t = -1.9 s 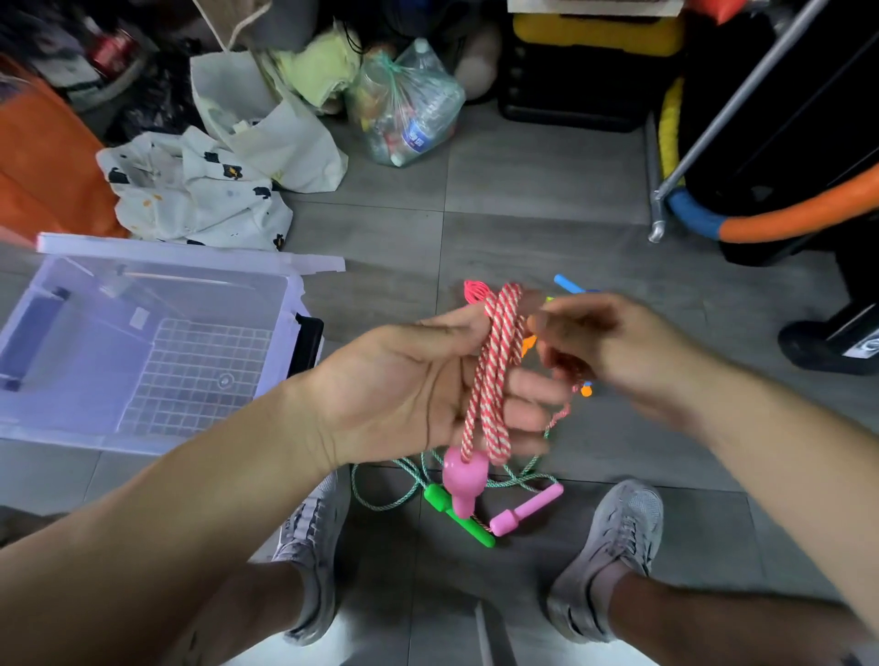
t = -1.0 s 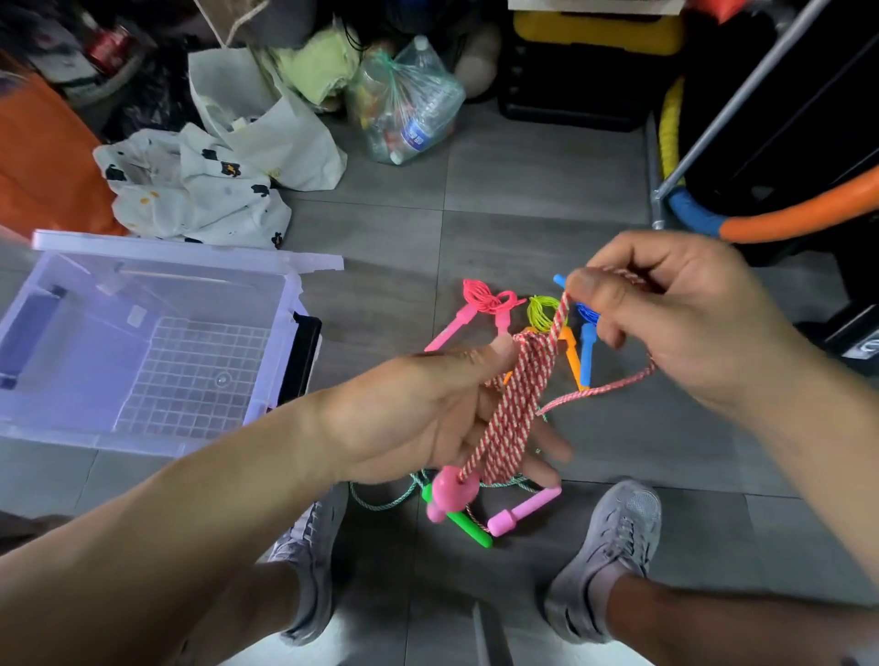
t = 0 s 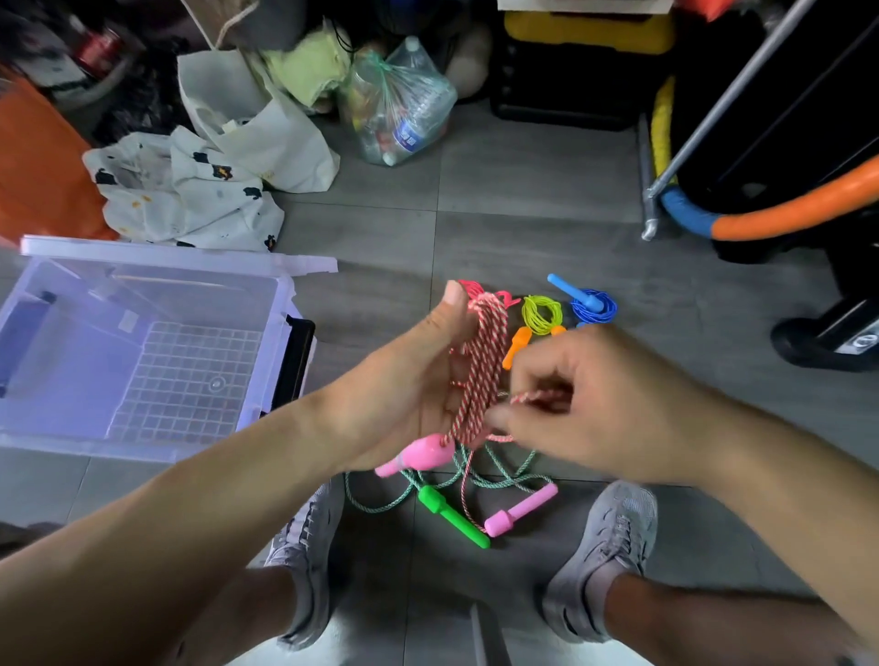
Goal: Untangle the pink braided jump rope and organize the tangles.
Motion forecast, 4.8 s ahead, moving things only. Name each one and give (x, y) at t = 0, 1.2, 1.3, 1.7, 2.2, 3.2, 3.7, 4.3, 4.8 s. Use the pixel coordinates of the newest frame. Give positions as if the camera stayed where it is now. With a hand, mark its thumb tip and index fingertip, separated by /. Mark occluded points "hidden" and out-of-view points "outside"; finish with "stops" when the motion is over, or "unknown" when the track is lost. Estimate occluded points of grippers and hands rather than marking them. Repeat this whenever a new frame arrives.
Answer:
pink braided jump rope: (481, 371) (426, 310) (430, 298) (516, 398) (446, 296) (455, 322) (461, 303) (495, 427) (476, 421)
left hand: (464, 291)/(534, 349) (433, 268)/(442, 265) (473, 322)/(457, 299) (534, 510)/(523, 420) (453, 260)/(482, 240) (434, 277)/(493, 266) (476, 329)/(498, 348) (503, 406)/(526, 415) (480, 334)/(481, 363)
right hand: (482, 414)/(544, 422) (470, 432)/(509, 454) (472, 444)/(523, 459) (569, 254)/(569, 286) (483, 379)/(466, 407) (489, 362)/(481, 385) (481, 417)/(515, 439) (505, 330)/(497, 345) (498, 339)/(488, 360)

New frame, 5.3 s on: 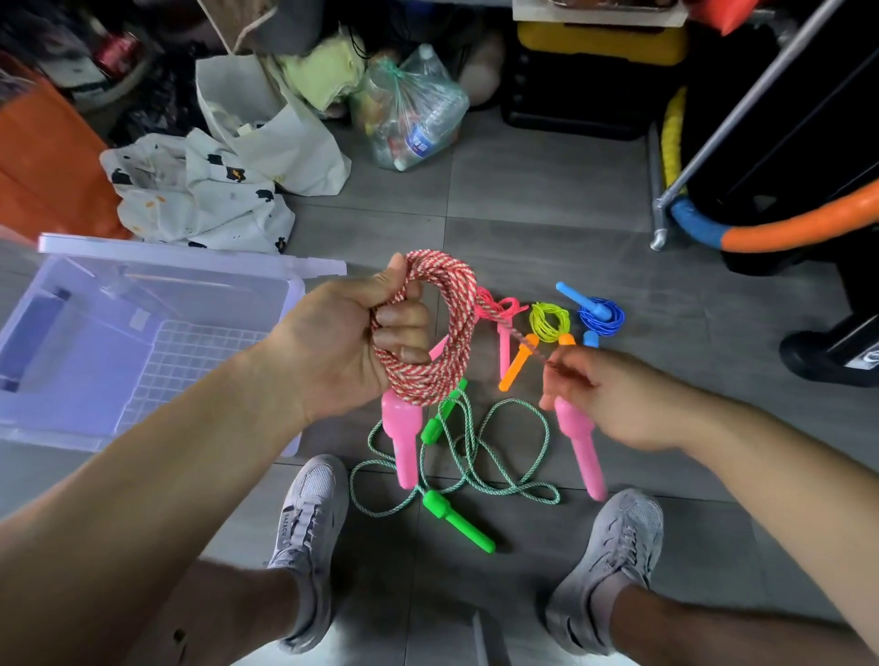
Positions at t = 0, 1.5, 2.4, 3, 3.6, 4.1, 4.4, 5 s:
pink braided jump rope: (442, 336) (492, 402) (448, 333) (493, 370) (500, 372) (498, 371) (486, 354) (493, 364)
left hand: (414, 262)/(412, 293) (487, 341)/(487, 381) (413, 277)/(419, 310) (459, 309)/(463, 342) (473, 314)/(491, 345) (481, 312)/(487, 352) (450, 309)/(472, 333) (468, 314)/(492, 327)
right hand: (546, 372)/(552, 397) (490, 362)/(474, 334) (614, 259)/(607, 265) (604, 267)/(601, 272) (525, 325)/(505, 313) (597, 267)/(594, 265) (576, 290)/(567, 285) (539, 368)/(489, 339)

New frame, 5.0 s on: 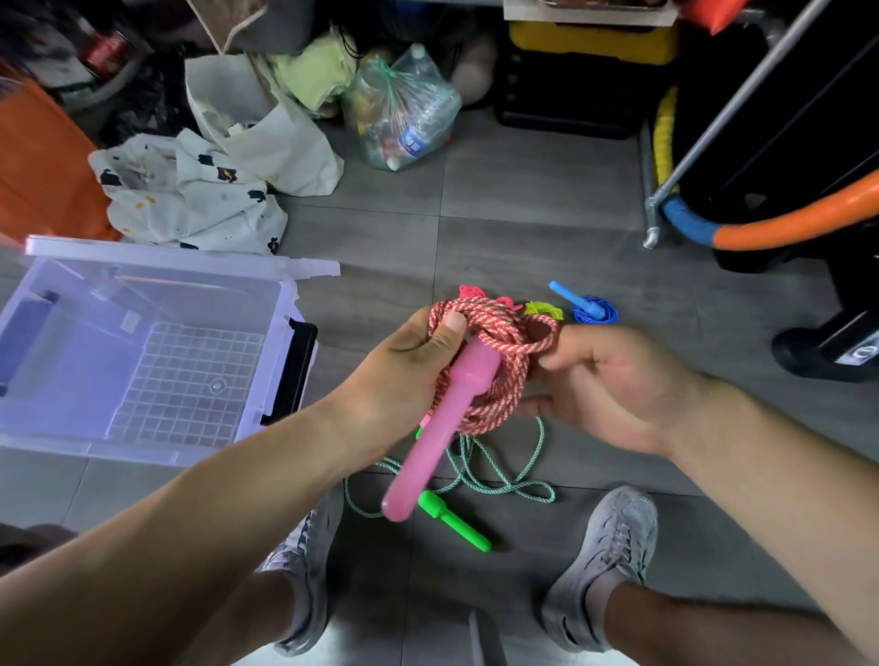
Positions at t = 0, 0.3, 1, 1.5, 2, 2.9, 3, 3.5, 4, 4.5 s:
pink braided jump rope: (483, 364) (480, 338) (447, 333) (445, 329) (486, 328) (486, 325) (485, 324) (514, 319) (511, 344) (462, 323)
left hand: (458, 314)/(483, 327) (452, 296)/(472, 312) (413, 272)/(446, 281) (403, 264)/(445, 280) (447, 308)/(469, 329) (449, 329)/(456, 332) (448, 325)/(455, 327) (457, 327)/(483, 323) (480, 346)/(490, 344) (444, 300)/(451, 304)
right hand: (529, 367)/(480, 339) (467, 389)/(464, 359) (514, 414)/(509, 396) (536, 317)/(531, 332) (573, 265)/(564, 258) (590, 266)/(567, 262) (594, 258)/(570, 251) (611, 249)/(585, 269) (563, 254)/(483, 305) (484, 355)/(483, 351)

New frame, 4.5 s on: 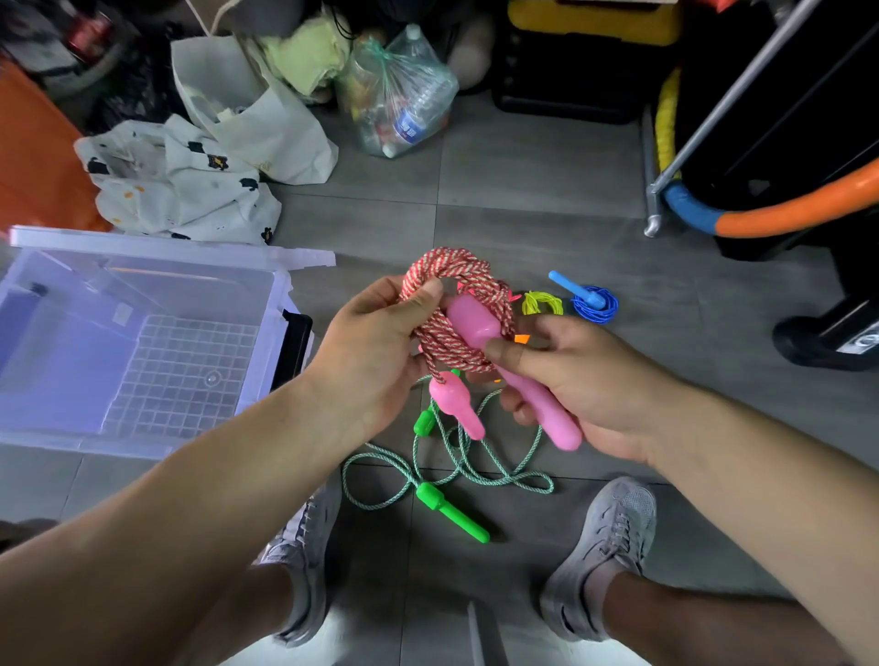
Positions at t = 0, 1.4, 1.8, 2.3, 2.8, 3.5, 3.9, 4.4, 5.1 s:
pink braided jump rope: (459, 313) (448, 303) (434, 306) (445, 329) (428, 317) (464, 326) (478, 326) (493, 346) (531, 330)
left hand: (440, 289)/(447, 294) (449, 285)/(454, 264) (443, 289)/(433, 266) (447, 292)/(448, 292) (427, 316)/(425, 290) (453, 310)/(463, 303) (463, 307)/(471, 301) (482, 343)/(490, 299) (512, 367)/(511, 355)
right hand: (482, 347)/(480, 343) (445, 401)/(470, 368) (456, 386)/(469, 371) (470, 379)/(471, 347) (464, 393)/(464, 352) (496, 341)/(500, 303) (485, 351)/(474, 311) (493, 342)/(491, 314) (549, 260)/(544, 260)

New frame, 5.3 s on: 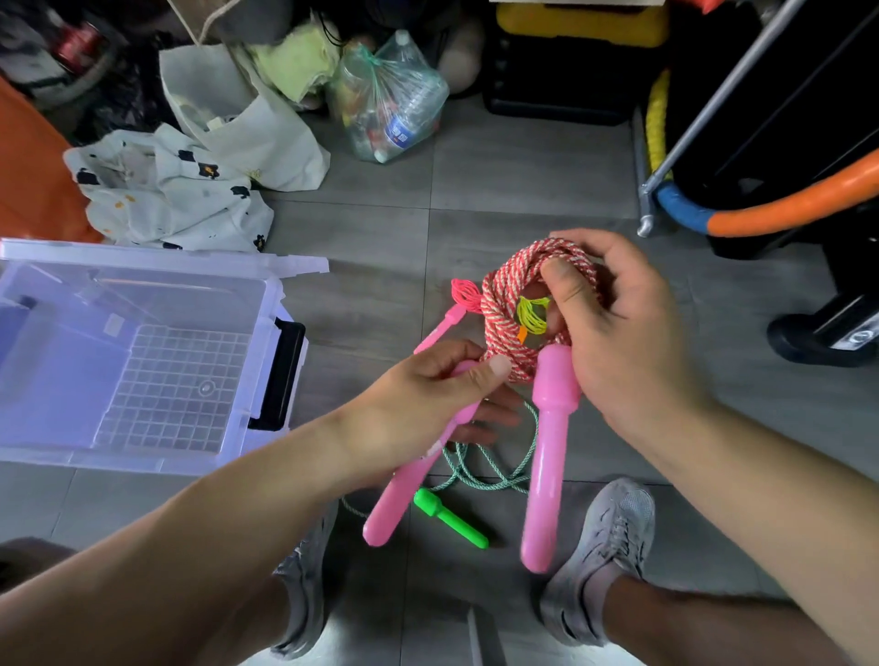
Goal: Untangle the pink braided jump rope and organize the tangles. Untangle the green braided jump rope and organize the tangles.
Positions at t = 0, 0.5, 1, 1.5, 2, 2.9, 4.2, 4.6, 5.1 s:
pink braided jump rope: (529, 330) (537, 347) (605, 323) (643, 342) (632, 345) (632, 337) (618, 350) stops
green braided jump rope: (456, 470) (456, 470) (456, 470) (456, 470) (456, 470) (456, 470) (439, 362) (378, 459) outside
left hand: (513, 366)/(508, 379) (524, 441)/(513, 388) (615, 385)/(591, 328) (647, 359)/(633, 350) (618, 347)/(625, 342) (580, 343)/(588, 347) (443, 406)/(438, 425) (426, 358)/(447, 344) (447, 326)/(471, 357)
right hand: (554, 258)/(553, 243) (563, 270)/(559, 267) (634, 256)/(629, 258) (652, 304)/(657, 309) (639, 316)/(642, 314) (614, 369)/(618, 349) (446, 390)/(457, 404) (424, 355)/(408, 386) (457, 359)/(444, 362)

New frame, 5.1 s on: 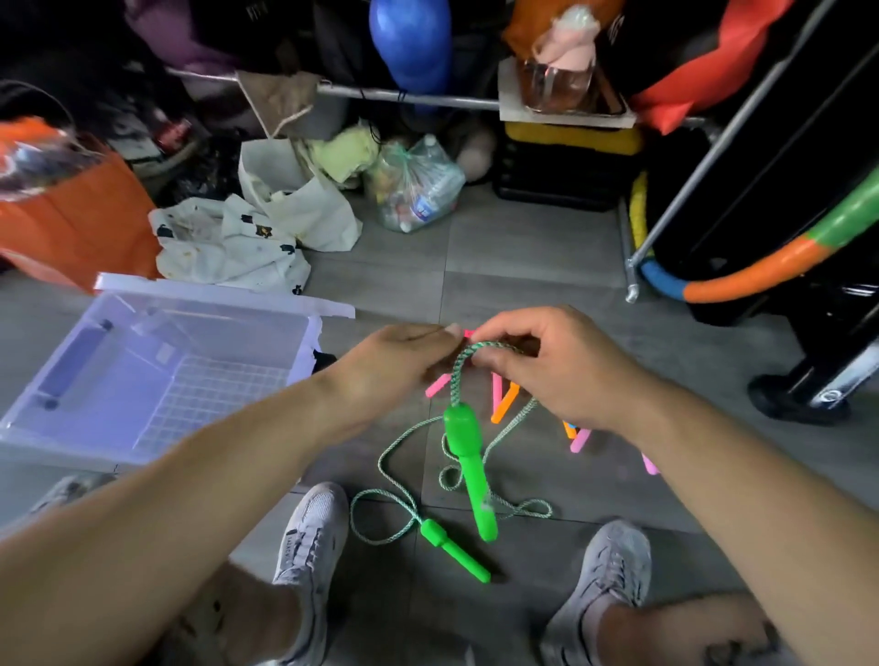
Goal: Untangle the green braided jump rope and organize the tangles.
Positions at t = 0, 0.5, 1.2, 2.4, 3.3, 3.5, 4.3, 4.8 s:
green braided jump rope: (461, 419) (403, 379) (438, 387) (488, 388) (449, 359) (436, 358) (441, 343) (460, 411)
left hand: (470, 327)/(485, 356) (412, 307)/(418, 312) (451, 331)/(464, 332) (497, 339)/(525, 356) (452, 298)/(479, 283) (443, 313)/(464, 296) (432, 291)/(462, 268) (489, 381)/(502, 385)
right hand: (476, 352)/(466, 353) (524, 384)/(537, 403) (488, 402)/(494, 407) (520, 326)/(515, 318) (477, 388)/(502, 416) (482, 438)/(527, 443) (488, 389)/(488, 408) (508, 395)/(507, 391)

